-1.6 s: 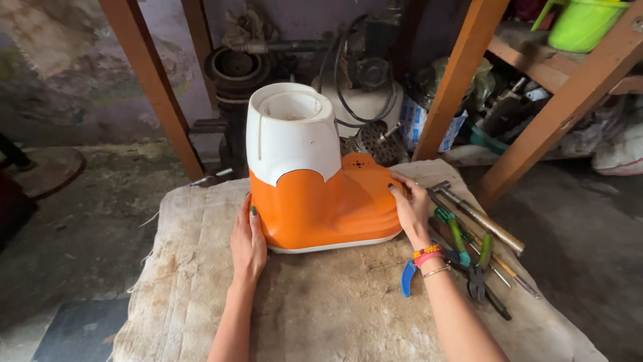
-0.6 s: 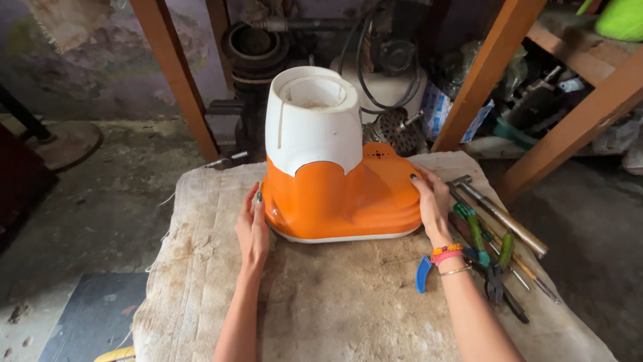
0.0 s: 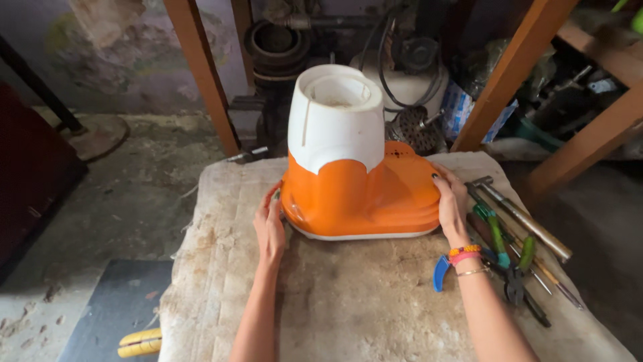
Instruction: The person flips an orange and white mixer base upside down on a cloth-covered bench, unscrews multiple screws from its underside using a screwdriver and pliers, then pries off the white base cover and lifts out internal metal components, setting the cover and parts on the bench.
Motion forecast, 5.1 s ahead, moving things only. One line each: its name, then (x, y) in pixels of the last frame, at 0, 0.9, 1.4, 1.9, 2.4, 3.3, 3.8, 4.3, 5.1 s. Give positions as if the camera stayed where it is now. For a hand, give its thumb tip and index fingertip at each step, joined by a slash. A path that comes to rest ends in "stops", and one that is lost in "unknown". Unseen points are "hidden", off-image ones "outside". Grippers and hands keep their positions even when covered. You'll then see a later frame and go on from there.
orange and white mixer base: (352, 181) (352, 180) (351, 170) (346, 163) (350, 155) (357, 172) (361, 175) (368, 176) (355, 183)
left hand: (276, 198)/(280, 184) (277, 222)/(283, 186) (283, 215)/(271, 175) (291, 213)/(272, 174) (299, 210)/(272, 168) (292, 197)/(271, 176) (291, 197)/(267, 183) (304, 201)/(279, 186) (296, 211)/(278, 184)
right hand: (437, 177)/(433, 166) (447, 182)/(432, 169) (456, 189)/(440, 171) (463, 190)/(440, 167) (438, 211)/(445, 160) (448, 184)/(453, 161) (456, 179)/(456, 164) (468, 177)/(461, 166) (476, 184)/(463, 172)

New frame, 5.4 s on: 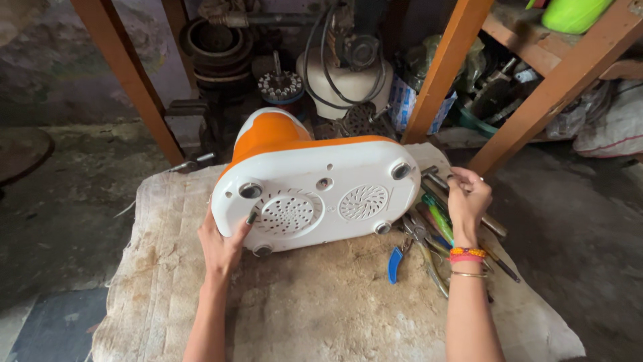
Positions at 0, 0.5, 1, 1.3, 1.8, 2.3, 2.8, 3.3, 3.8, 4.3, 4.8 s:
green-handled screwdriver: hidden hidden hidden (440, 200) (467, 165) (446, 163) (399, 168) (393, 165) (405, 157) (370, 157) (336, 181)
left hand: (250, 217)/(227, 187) (249, 219)/(226, 194) (248, 221)/(226, 193) (249, 220)/(226, 192) (254, 211)/(233, 200) (251, 196)/(230, 191) (249, 194)/(233, 190) (245, 194)/(229, 193) (240, 195)/(226, 191) (253, 211)/(214, 192) (316, 239)/(298, 210)
right hand: (453, 177)/(453, 169) (457, 197)/(456, 192) (430, 218)/(436, 207) (434, 201)/(443, 197) (488, 162)/(505, 165) (477, 172)/(519, 172) (419, 178)/(455, 179) (410, 176)/(451, 171) (436, 162)/(470, 155) (400, 141)/(421, 115) (347, 151)/(348, 126)

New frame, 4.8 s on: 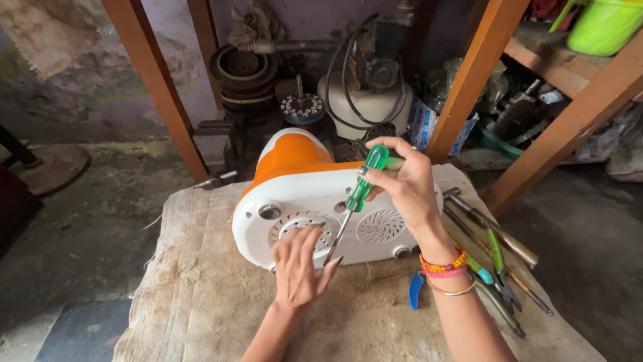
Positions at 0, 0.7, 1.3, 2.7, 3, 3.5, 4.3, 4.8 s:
green-handled screwdriver: (356, 201) (354, 257) (352, 264) (348, 264) (345, 282) (347, 262) (338, 264) (333, 263)
large pliers with olive handles: (480, 292) (480, 292) (480, 292) (480, 292) (480, 292) (480, 292) (478, 277) (413, 309)
left hand: (333, 259)/(315, 228) (326, 266)/(342, 252) (327, 272)/(337, 256) (317, 224)/(329, 237) (297, 253)/(308, 255) (338, 274)/(344, 259) (330, 278)/(331, 256) (334, 274)/(331, 251)
right hand: (366, 171)/(368, 147) (361, 265)/(353, 249) (357, 273)/(354, 261) (349, 276)/(335, 271) (342, 292)/(337, 277) (397, 269)/(394, 253) (475, 273)/(456, 263) (422, 318)/(405, 307)

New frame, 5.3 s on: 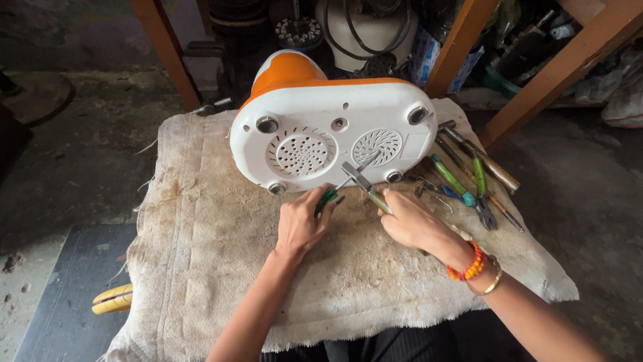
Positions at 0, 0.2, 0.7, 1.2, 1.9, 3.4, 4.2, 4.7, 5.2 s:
green-handled screwdriver: (331, 193) (330, 195) (342, 199) (329, 200) (340, 189) (344, 189) (358, 180) (356, 177) (354, 173)
large pliers with olive handles: (380, 201) (380, 201) (385, 198) (412, 208) hidden hidden (417, 213) stops
left hand: (331, 201)/(329, 186) (329, 203)/(329, 194) (342, 203)/(335, 219) (326, 212)/(322, 200) (333, 200)/(312, 191) (330, 199)/(314, 185) (316, 193)/(312, 173) (319, 189)/(320, 163) (324, 180)/(321, 159)
right hand: (387, 215)/(387, 216) (389, 210)/(387, 211) (392, 206)/(397, 208) (416, 215)/(414, 200) (363, 191)/(364, 187) (357, 198)/(360, 193) (367, 192)/(377, 192) (367, 187)/(376, 189) (365, 184)/(368, 182)

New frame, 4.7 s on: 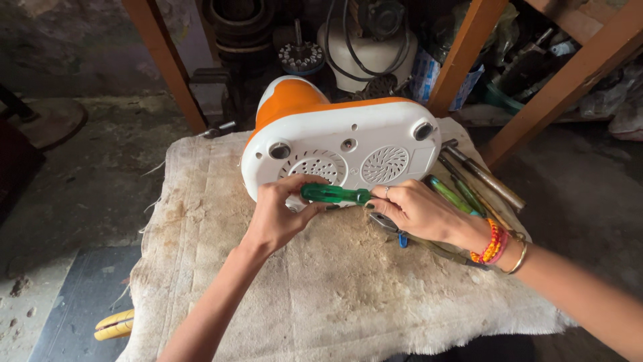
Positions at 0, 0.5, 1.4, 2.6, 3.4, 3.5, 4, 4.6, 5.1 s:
green-handled screwdriver: (360, 196) (357, 192) (352, 188) (330, 197) (321, 194) (318, 197) (319, 195) (331, 213) (329, 213)
left hand: (323, 208)/(324, 183) (327, 199)/(324, 178) (321, 191)/(317, 170) (290, 167)/(304, 173) (266, 143)/(278, 162) (263, 145)/(273, 167) (264, 146)/(276, 168) (316, 232)/(318, 213) (315, 231)/(315, 213)
right hand: (371, 206)/(380, 207) (369, 203)/(372, 201) (361, 198)/(367, 199) (339, 206)/(334, 209) (336, 203)/(330, 202) (335, 208)/(328, 210) (337, 213)/(329, 198) (384, 221)/(382, 192) (427, 255)/(433, 233)

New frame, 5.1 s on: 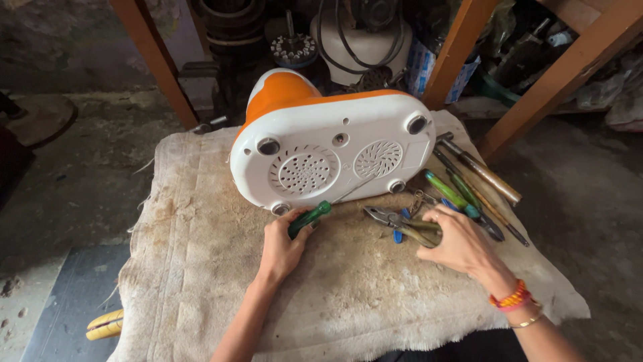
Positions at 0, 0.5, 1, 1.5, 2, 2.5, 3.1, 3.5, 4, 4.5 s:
green-handled screwdriver: (323, 209) (328, 179) (326, 173) (346, 169) (347, 169) (359, 169) (350, 180) (347, 183) (315, 216) (324, 189)
large pliers with olive handles: (407, 225) (396, 199) (382, 193) (374, 200) (372, 199) (380, 198) (379, 203) (375, 206) (440, 165) (403, 201)
left hand: (309, 227)/(309, 209) (315, 205)/(312, 185) (307, 196)/(313, 169) (324, 190)/(331, 164) (325, 193)/(331, 165) (344, 190)/(334, 196) (341, 194)/(344, 208) (337, 204)/(334, 191) (307, 234)/(306, 223) (318, 209)/(315, 199)
right hand: (422, 250)/(428, 227) (397, 231)/(382, 218) (386, 217)/(369, 194) (380, 219)/(364, 206) (364, 216)/(358, 211) (367, 222)/(371, 218) (370, 221)/(367, 219) (378, 221)/(363, 211) (433, 178)/(431, 180) (413, 229)/(378, 212)

